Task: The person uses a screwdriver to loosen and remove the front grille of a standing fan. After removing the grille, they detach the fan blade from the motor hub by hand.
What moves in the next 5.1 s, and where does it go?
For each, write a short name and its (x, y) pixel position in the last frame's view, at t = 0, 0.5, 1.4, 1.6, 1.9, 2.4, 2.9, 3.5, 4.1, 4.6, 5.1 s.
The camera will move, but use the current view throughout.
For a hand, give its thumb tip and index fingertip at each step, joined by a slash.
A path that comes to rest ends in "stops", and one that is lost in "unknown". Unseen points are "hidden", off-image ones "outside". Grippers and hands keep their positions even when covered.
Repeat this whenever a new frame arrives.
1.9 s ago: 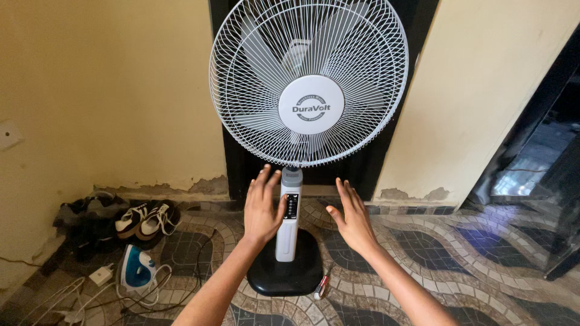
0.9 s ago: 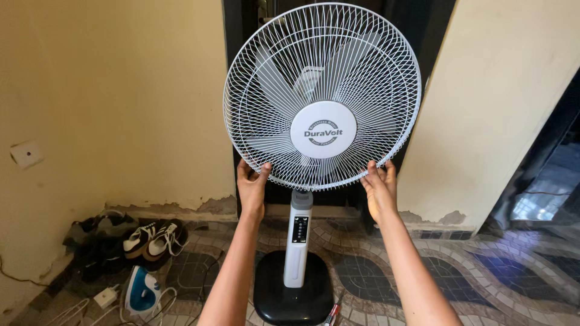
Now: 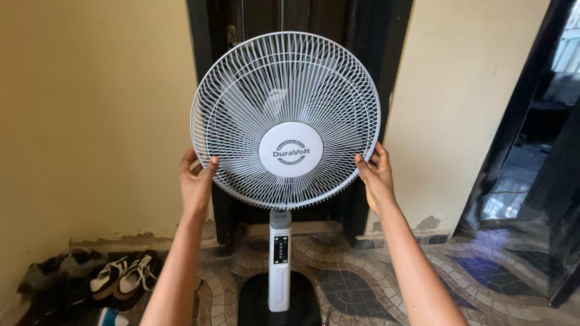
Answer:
screwdriver with stars-and-stripes handle: (320, 325) (320, 325) (320, 325) (320, 325) (320, 325) (320, 325) (320, 325) (320, 325) (325, 314) (329, 283) (338, 260)
left hand: (217, 158)/(196, 148) (217, 157)/(191, 145) (229, 86)/(205, 69) (246, 81)/(218, 70) (232, 94)/(199, 68) (282, 215)/(274, 200) (281, 212)/(277, 204) (301, 296)/(300, 292) (299, 300)/(298, 299) (290, 291)/(290, 282) (301, 245)/(306, 241)
right hand: (358, 158)/(371, 143) (356, 152)/(372, 141) (348, 94)/(369, 76) (334, 82)/(357, 70) (359, 92)/(380, 79) (298, 214)/(298, 202) (292, 216)/(292, 205) (317, 315)/(318, 307) outside (345, 301)/(332, 287) (357, 266)/(335, 254)

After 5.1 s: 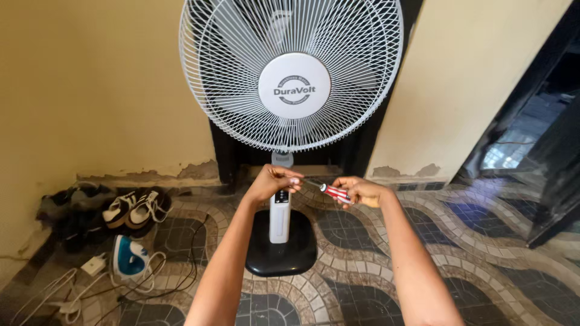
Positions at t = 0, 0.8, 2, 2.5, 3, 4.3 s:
screwdriver with stars-and-stripes handle: (330, 190) (326, 171) (328, 153) (321, 154) (324, 154) (324, 148)
left hand: (297, 179)/(302, 176) (285, 170)/(286, 171) (281, 151)/(287, 152) stops
right hand: (352, 201)/(331, 190) (339, 166)/(334, 169) (344, 159)/(342, 157) (338, 160)/(336, 157) (344, 149)/(344, 165) (337, 155)/(342, 147)

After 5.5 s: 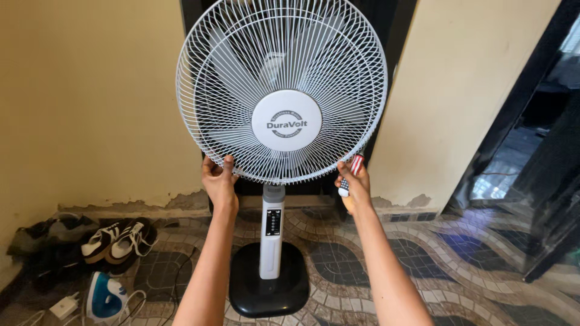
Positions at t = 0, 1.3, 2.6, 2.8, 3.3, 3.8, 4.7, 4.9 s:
screwdriver with stars-and-stripes handle: (356, 166) (358, 171) (321, 194) (315, 194) (315, 196) (317, 192) stops
left hand: (230, 156)/(215, 152) (222, 175)/(230, 166) (276, 189)/(279, 186) (277, 184)/(281, 182) stops
right hand: (340, 164)/(346, 162) (357, 161)/(352, 159) (319, 206)/(318, 193) (312, 206)/(312, 191) (312, 206)/(313, 192) (312, 201)/(318, 192) (319, 201)/(327, 197) (320, 200)/(328, 191)

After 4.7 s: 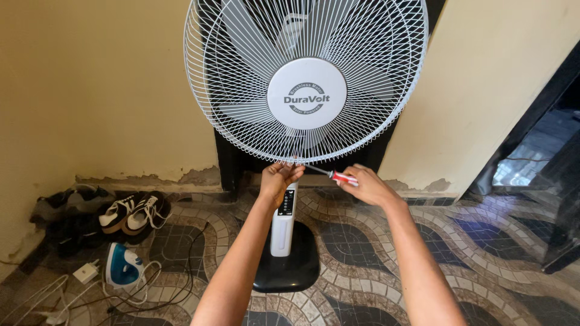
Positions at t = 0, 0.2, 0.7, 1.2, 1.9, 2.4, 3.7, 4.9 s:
screwdriver with stars-and-stripes handle: (336, 176) (337, 174) (339, 172) (344, 168) (344, 160) stops
left hand: (289, 163)/(296, 163) (288, 163)/(295, 164) (285, 162)/(292, 159) (290, 163)/(298, 162) (293, 166)/(296, 164) (285, 156)/(285, 157) (278, 163)/(290, 159) (293, 168)/(294, 167)
right hand: (336, 184)/(345, 180) (337, 183)/(347, 173) (342, 185)/(349, 173) (356, 168)/(361, 167) (366, 149)/(366, 159) (369, 152)/(367, 151) (372, 155)/(365, 160) (368, 157)/(364, 158)

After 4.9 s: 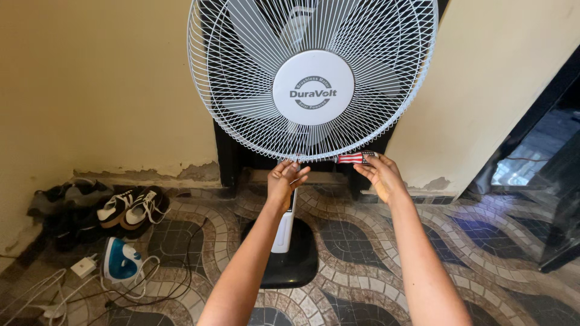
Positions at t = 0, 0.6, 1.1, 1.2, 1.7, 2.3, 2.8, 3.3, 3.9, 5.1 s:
right hand: (370, 154)/(366, 155) (367, 158)/(364, 154) (368, 155)/(366, 159) (368, 161)/(366, 150) (372, 153)/(365, 165) (372, 156)/(365, 156) (372, 156)/(365, 163) (363, 163)/(363, 153) (368, 159)/(362, 153) (360, 161)/(356, 171)

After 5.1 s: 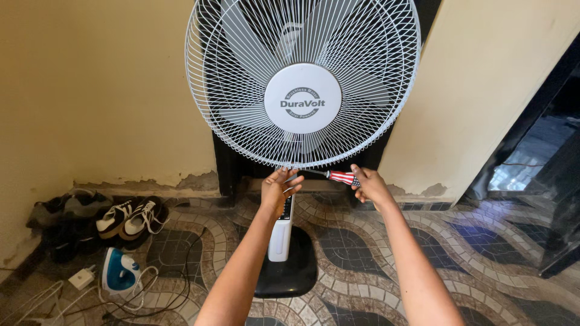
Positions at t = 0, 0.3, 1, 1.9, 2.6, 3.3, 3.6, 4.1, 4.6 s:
screwdriver with stars-and-stripes handle: (334, 176) (336, 177) (382, 170) (382, 145) (385, 141) (393, 138) (371, 179) (333, 184) (334, 179)
left hand: (285, 168)/(291, 169) (285, 167)/(292, 169) (237, 156)/(231, 145) (235, 129)/(211, 120) (234, 125)/(209, 111) (224, 126)/(199, 108) (227, 156)/(227, 153) (291, 174)/(292, 171) (287, 169)/(292, 168)
right hand: (354, 168)/(351, 178) (350, 184)/(346, 177) (369, 174)/(371, 179) (366, 142)/(372, 133) (375, 132)/(382, 124) (379, 129)/(388, 122) (362, 172)/(364, 165) (341, 198)/(330, 179) (337, 191)/(329, 175)

